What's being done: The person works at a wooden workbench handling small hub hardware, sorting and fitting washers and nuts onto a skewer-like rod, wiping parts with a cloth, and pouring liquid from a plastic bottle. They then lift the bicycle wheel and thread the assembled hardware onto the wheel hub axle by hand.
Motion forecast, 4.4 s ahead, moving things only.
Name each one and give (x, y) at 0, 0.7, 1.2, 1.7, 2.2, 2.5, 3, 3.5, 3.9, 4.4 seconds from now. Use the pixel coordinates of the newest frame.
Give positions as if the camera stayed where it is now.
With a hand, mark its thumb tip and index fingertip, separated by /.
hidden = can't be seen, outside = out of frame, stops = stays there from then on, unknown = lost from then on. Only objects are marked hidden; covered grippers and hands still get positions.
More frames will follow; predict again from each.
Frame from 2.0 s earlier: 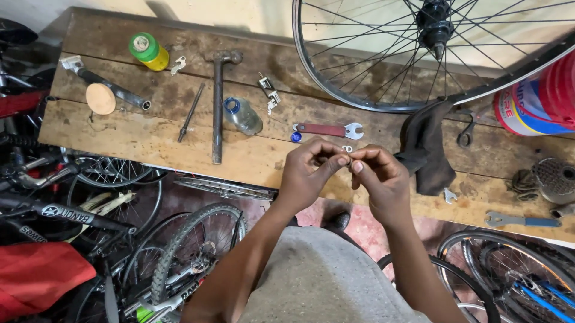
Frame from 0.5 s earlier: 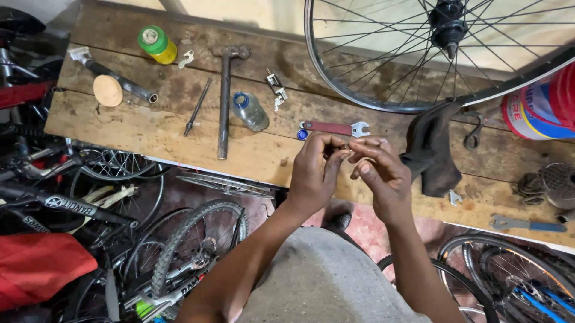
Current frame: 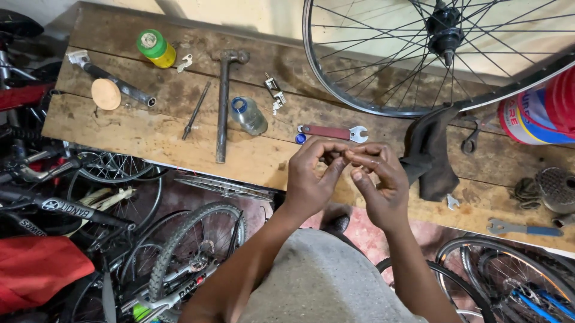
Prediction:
left hand: (347, 155)/(345, 148) (344, 158)/(345, 152) (345, 165)/(348, 155) (347, 165)/(350, 155) (346, 163)/(349, 153) (348, 164)/(350, 153) (344, 163)/(346, 152) (349, 169)/(349, 161) (361, 171)/(361, 160) (356, 168)/(357, 159)
right hand: (353, 168)/(349, 149) (350, 167)/(352, 156) (355, 166)/(354, 160) (354, 170)/(352, 159) (363, 167)/(355, 156) (359, 167)/(350, 155) (379, 157)/(376, 149) (361, 173)/(366, 158) (366, 174)/(358, 163) (375, 172)/(371, 165)

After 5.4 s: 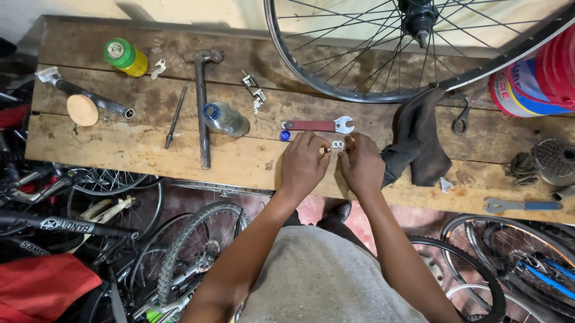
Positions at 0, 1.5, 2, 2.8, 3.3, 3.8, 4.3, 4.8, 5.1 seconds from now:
small dark cone nut: hidden (359, 151) (340, 156) hidden hidden hidden hidden (330, 163) (326, 165)
left hand: (327, 157)/(326, 149) (356, 149)/(360, 155) (338, 149)/(343, 158) (327, 138)/(340, 149) (325, 143)/(336, 152) (325, 148)/(323, 135) (324, 156)/(328, 147) (327, 164)/(334, 156) (332, 165)/(334, 157)
right hand: (340, 154)/(350, 135) (359, 158)/(379, 134) (342, 161)/(339, 149) (333, 171)/(334, 151) (326, 171)/(326, 140) (328, 169)/(326, 152) (332, 173)/(330, 154) (335, 167)/(336, 158) (335, 160)/(340, 161)

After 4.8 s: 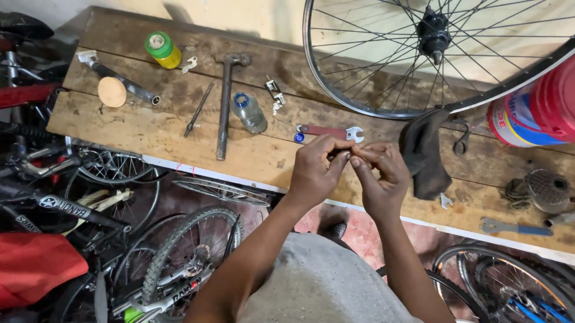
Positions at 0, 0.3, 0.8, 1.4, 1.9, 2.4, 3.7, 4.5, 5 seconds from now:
left hand: (346, 152)/(355, 143) (351, 152)/(354, 145) (348, 160)/(354, 153) (342, 148)/(348, 137) (336, 148)/(339, 143) (341, 151)/(342, 141) (341, 153)/(345, 141) (341, 152)/(346, 141) (339, 152)/(340, 140)
right hand: (353, 155)/(355, 146) (352, 152)/(356, 154) (349, 162)/(344, 157) (346, 158)/(348, 142) (339, 160)/(339, 145) (347, 155)/(345, 140) (346, 160)/(345, 150) (362, 152)/(351, 145) (353, 158)/(346, 148)

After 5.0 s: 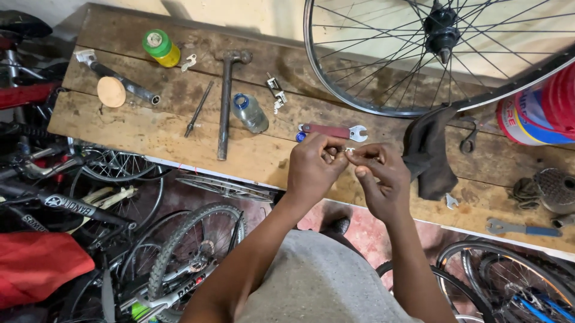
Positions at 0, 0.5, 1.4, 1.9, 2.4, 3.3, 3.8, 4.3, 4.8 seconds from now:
left hand: (341, 156)/(342, 143) (343, 155)/(346, 142) (350, 156)/(353, 150) (344, 160)/(346, 153) (346, 150)/(341, 148) (341, 153)/(341, 144) (337, 150)/(337, 139) stops
right hand: (356, 164)/(348, 153) (362, 156)/(352, 148) (350, 151)/(341, 148) (359, 157)/(352, 159) (392, 156)/(349, 132) (375, 167)/(347, 138) (388, 178)/(356, 150) (358, 175)/(351, 144) (345, 183)/(349, 144)

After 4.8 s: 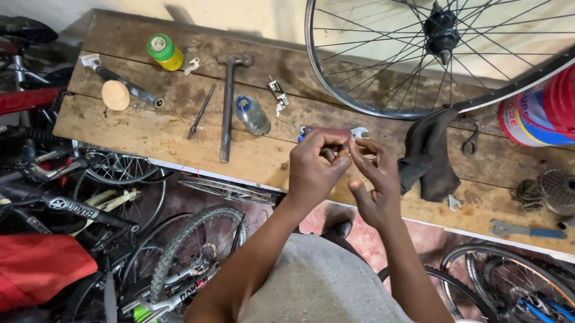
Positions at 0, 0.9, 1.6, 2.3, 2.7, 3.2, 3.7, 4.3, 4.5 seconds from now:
small dark cone nut: (346, 146) (345, 138) (347, 140) (349, 142) (350, 146) (353, 150) (355, 154) (353, 154) (359, 156)
left hand: (344, 153)/(342, 141) (343, 143)/(346, 131) (352, 143)/(353, 132) (351, 146)/(354, 137) (353, 151)/(360, 140) (349, 145)/(356, 138) (351, 155)/(360, 150) (351, 153)/(360, 145) (354, 158)/(362, 148)
right hand: (349, 182)/(352, 144) (347, 166)/(350, 136) (347, 169)/(362, 131) (357, 167)/(357, 151) (353, 171)/(360, 145) (353, 170)/(356, 149) (358, 173)/(364, 157) (357, 167)/(358, 155) (353, 165)/(352, 157)

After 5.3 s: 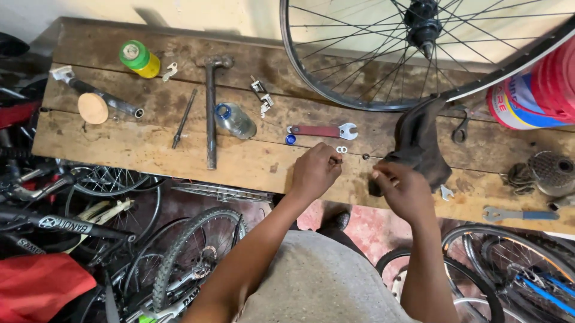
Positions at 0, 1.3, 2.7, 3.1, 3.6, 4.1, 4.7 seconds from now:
small black rag: (400, 161) (396, 169) (420, 190) (416, 174) (386, 181) (379, 188) (436, 174)
large dark brown cloth: (421, 141) (421, 141) (421, 141) (421, 141) (421, 141) (421, 141) (486, 155)
left hand: (338, 168)/(336, 160) (351, 170)/(351, 156) (401, 175)/(405, 188) (398, 161)/(410, 173) (355, 139)/(366, 147) (361, 155)/(361, 167) (437, 157)/(423, 139)
right hand: (375, 175)/(375, 168) (386, 171)/(410, 152) (440, 163)/(425, 164) (419, 202)/(417, 149) (377, 216)/(368, 149) (408, 159)/(408, 147) (515, 162)/(506, 167)

